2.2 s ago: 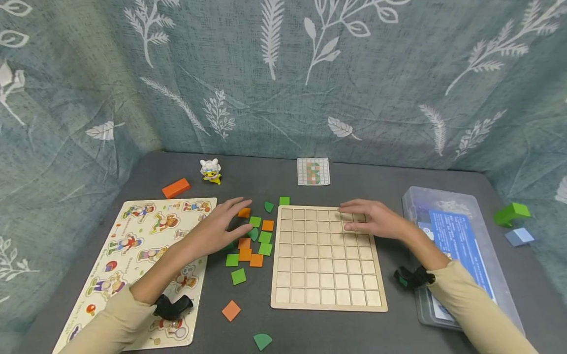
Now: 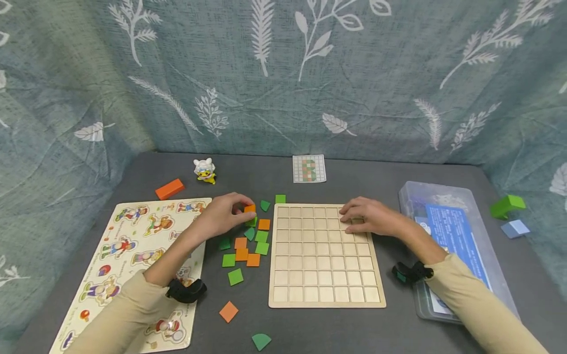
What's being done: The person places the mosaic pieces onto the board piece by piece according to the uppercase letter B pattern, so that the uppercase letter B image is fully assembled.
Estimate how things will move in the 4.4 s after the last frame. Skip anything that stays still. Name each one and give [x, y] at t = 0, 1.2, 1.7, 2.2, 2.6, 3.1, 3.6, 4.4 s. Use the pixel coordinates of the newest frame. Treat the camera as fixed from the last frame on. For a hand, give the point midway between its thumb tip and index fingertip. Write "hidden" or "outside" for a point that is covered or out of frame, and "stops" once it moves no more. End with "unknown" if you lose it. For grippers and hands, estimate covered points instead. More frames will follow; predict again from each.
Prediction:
orange square tile: [250, 208] [310, 223] stops
left hand: [245, 210] [299, 226] [301, 226] [274, 209] [244, 206] [242, 214] [243, 222] [246, 215]

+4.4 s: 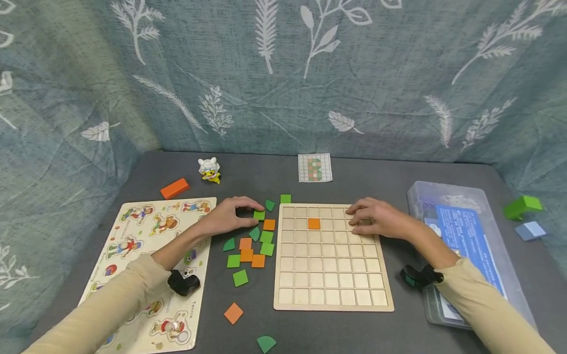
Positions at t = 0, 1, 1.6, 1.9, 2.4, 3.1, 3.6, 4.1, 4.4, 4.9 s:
light green square tile: [259, 215] [325, 225] stops
dark green quarter-circle tile: [269, 205] [269, 205] [269, 205] [269, 205] [269, 205] [269, 205] [270, 205] [279, 196] [312, 206] [333, 216]
left hand: [251, 215] [314, 225] [317, 226] [310, 226] [256, 195] [261, 207] [262, 208] [274, 200] [305, 210] [324, 219]

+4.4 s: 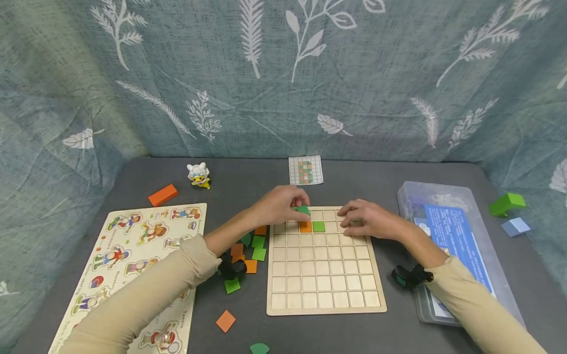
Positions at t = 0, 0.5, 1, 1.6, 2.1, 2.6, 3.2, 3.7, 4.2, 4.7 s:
dark green quarter-circle tile: [303, 209] [324, 219] [326, 218] [328, 217] [335, 227] stops
left hand: [296, 213] [315, 222] [321, 214] [319, 218] [324, 228] [322, 232] [281, 229] [236, 251] [226, 254] [227, 250]

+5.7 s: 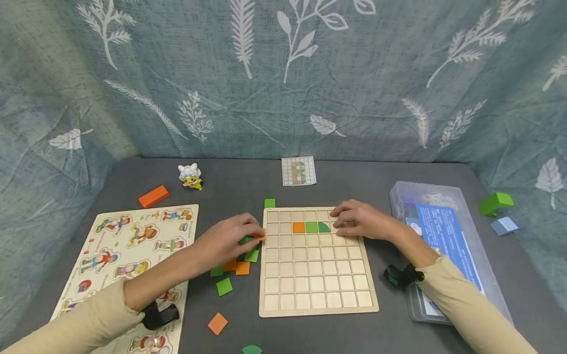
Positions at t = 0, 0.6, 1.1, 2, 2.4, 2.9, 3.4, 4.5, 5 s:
orange square tile: [261, 238] [319, 240] [328, 240] stops
dark green quarter-circle tile: [241, 239] [241, 239] [241, 239] [241, 239] [241, 239] [241, 239] [241, 239] [231, 239] [281, 245]
left hand: [253, 238] [307, 241] [316, 242] [306, 243] [262, 212] [236, 236] [230, 245] [229, 240] [293, 258]

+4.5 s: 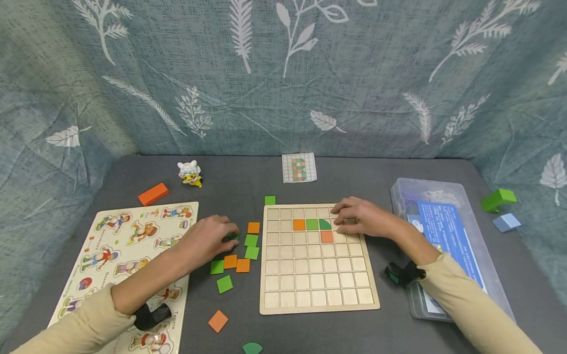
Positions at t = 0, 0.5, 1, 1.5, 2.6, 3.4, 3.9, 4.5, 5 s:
dark green quarter-circle tile: [231, 236] [281, 242] [332, 249] [331, 248] stops
light green square tile: [269, 201] [269, 201] [269, 201] [269, 201] [269, 201] [270, 198] [268, 197] [300, 242] [315, 250]
left hand: [229, 237] [293, 256] [316, 253] [313, 251] [258, 205] [261, 202] [260, 200] [292, 244] [304, 253]

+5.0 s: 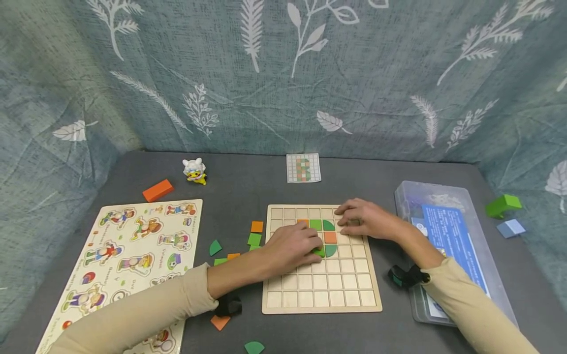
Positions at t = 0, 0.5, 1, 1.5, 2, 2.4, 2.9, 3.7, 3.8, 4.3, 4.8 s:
dark green quarter-circle tile: [215, 248] [215, 248] [215, 248] [215, 248] [215, 248] [215, 248] [215, 248] [221, 236] [240, 236] [327, 265] [331, 265]
left hand: [308, 253] [309, 252] [309, 253] [297, 246] [213, 242] [205, 249] [208, 248] [218, 238] [235, 237] [316, 264] [323, 267]

